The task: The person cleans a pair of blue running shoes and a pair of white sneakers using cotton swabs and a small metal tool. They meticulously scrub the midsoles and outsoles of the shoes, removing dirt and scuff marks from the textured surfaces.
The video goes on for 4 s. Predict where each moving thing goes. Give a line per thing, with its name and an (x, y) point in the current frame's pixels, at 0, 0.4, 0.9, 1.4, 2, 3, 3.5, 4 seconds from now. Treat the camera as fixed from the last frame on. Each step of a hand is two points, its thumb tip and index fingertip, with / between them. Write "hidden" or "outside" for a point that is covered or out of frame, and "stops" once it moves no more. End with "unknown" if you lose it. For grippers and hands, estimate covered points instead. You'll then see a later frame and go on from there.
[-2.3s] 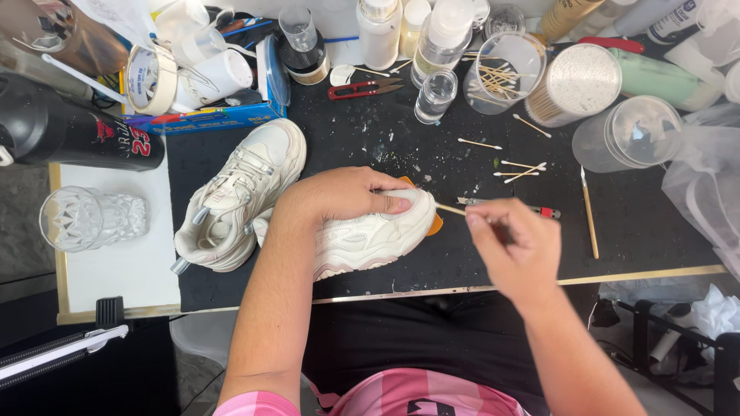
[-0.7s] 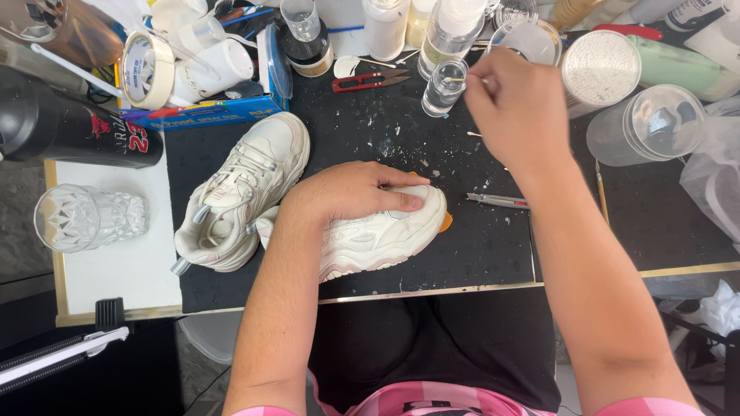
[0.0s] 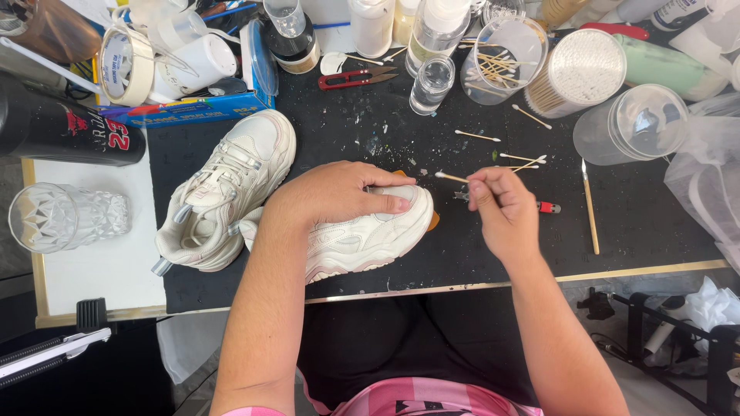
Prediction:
gray and red utility knife: (541, 207) (494, 197) (452, 206) (453, 209) (453, 212) (448, 205) (454, 218) (457, 219)
wooden cotton swab: (458, 178) (479, 170) stops
left hand: (408, 209)/(411, 186) (407, 231)/(407, 188) stops
right hand: (473, 184)/(472, 181) (480, 206)/(491, 187) (444, 209)/(440, 199) (439, 208)/(436, 206) (440, 210)/(435, 207) (444, 203)/(439, 207) (439, 209)/(441, 207) (444, 208)/(448, 206)

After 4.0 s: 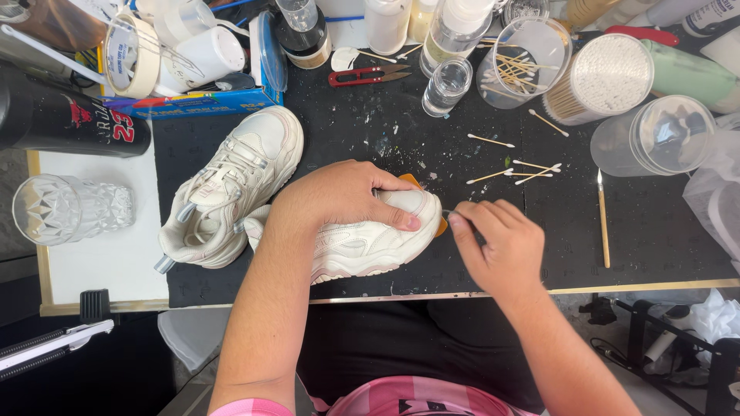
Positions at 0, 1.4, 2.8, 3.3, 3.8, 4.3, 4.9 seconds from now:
gray and red utility knife: (466, 225) (468, 237) (452, 224) (451, 227) (463, 237) (468, 249) (466, 251)
right hand: (453, 214)/(457, 212) (450, 225)/(455, 224) (451, 227)/(448, 225) (448, 231)/(447, 232) (446, 232)/(448, 222) stops

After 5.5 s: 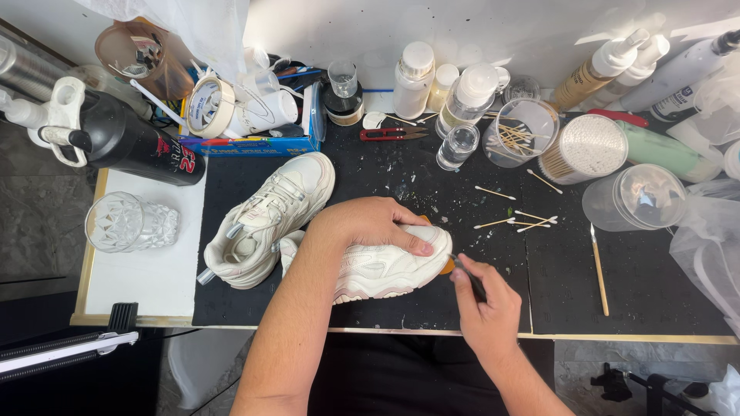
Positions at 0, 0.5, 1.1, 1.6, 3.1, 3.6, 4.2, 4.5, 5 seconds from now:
gray and red utility knife: (475, 284) (476, 285) (476, 280) (475, 284) (466, 300) (468, 300) (501, 270) (515, 269) (515, 269)
right hand: (458, 272)/(461, 259) (459, 272)/(461, 258) (459, 274)/(462, 260) (457, 273)/(460, 259) (450, 288)/(454, 277) (451, 285)/(456, 276) (488, 263)/(488, 253) (477, 270)/(488, 239) (440, 301)/(441, 263)

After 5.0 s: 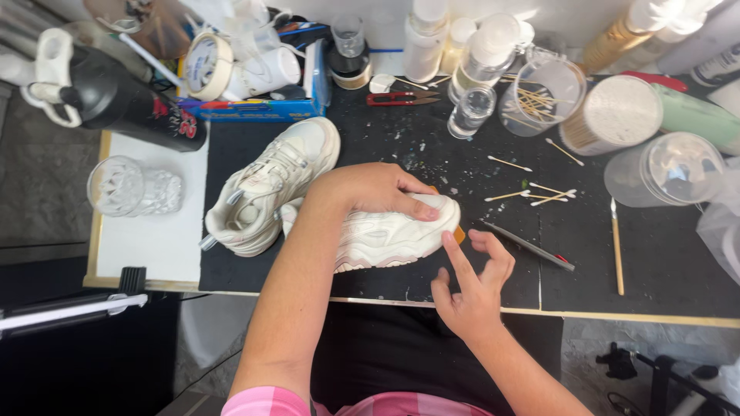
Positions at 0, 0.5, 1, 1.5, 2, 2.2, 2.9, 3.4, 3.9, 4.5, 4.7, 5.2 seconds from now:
wooden cotton swab: (553, 198) (553, 198) (553, 198) (553, 198) (553, 198) (553, 198) (537, 163) (496, 87) (486, 87) (510, 155) (503, 209) (476, 244)
left hand: (433, 220)/(435, 201) (433, 218)/(435, 198) (436, 206)/(435, 196) (439, 205)/(438, 198) (438, 218)/(438, 196) (435, 249)/(434, 201) (446, 188)/(434, 158) (424, 248)/(436, 168) (441, 259)/(454, 185) (448, 224)/(453, 182) stops
right hand: (446, 270)/(448, 232) (449, 270)/(464, 246) (432, 275)/(441, 257) (533, 238)/(556, 210) (558, 232)/(559, 220) (558, 211)/(557, 200) (548, 173)/(550, 170) (489, 91)/(494, 91) (482, 87)/(486, 84) (530, 165)/(530, 155) (512, 216)/(515, 206) (474, 246)/(477, 240)

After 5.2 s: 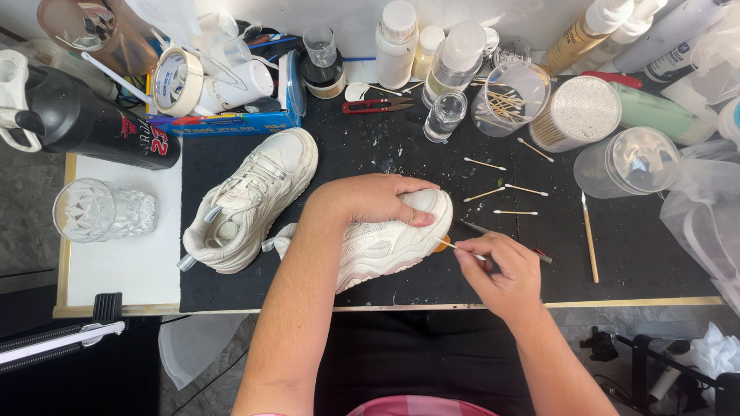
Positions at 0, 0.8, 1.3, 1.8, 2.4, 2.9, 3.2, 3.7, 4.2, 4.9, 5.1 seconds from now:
gray and red utility knife: (499, 238) (499, 238) (499, 238) (488, 236) (496, 226) (490, 225) (489, 223) (487, 220) (488, 219) (478, 235) (472, 241)
wooden cotton swab: (460, 248) (466, 245) (480, 187) (506, 176) stops
right hand: (458, 250)/(460, 245) (461, 243)/(462, 239) (489, 193)/(491, 193) (475, 248)/(481, 230) (473, 229)/(472, 214) (467, 230)/(471, 218) (470, 228)/(474, 215) (470, 226)/(474, 217) (470, 227)/(475, 218) (460, 236)/(465, 227) (455, 243)/(460, 235)

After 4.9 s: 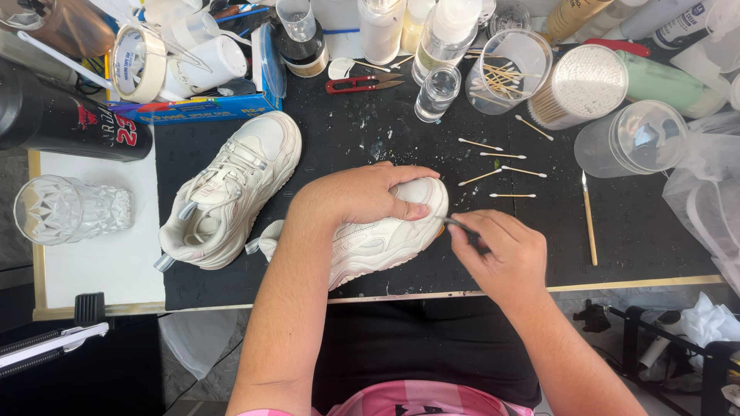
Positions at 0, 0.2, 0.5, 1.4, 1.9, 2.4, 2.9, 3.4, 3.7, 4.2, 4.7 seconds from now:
gray and red utility knife: (473, 236) (467, 243) (463, 247) (468, 248) (468, 245) (471, 243) (473, 244) (471, 242) (471, 245) (460, 240) (457, 246)
left hand: (426, 216)/(437, 176) (425, 217)/(437, 176) (426, 217)/(438, 176) (424, 217)/(437, 175) (425, 217)/(437, 175) (425, 216)/(436, 175) (426, 217)/(435, 175) (425, 217)/(436, 176) (423, 208)/(428, 166) (422, 206)/(422, 161) (425, 205)/(425, 159)

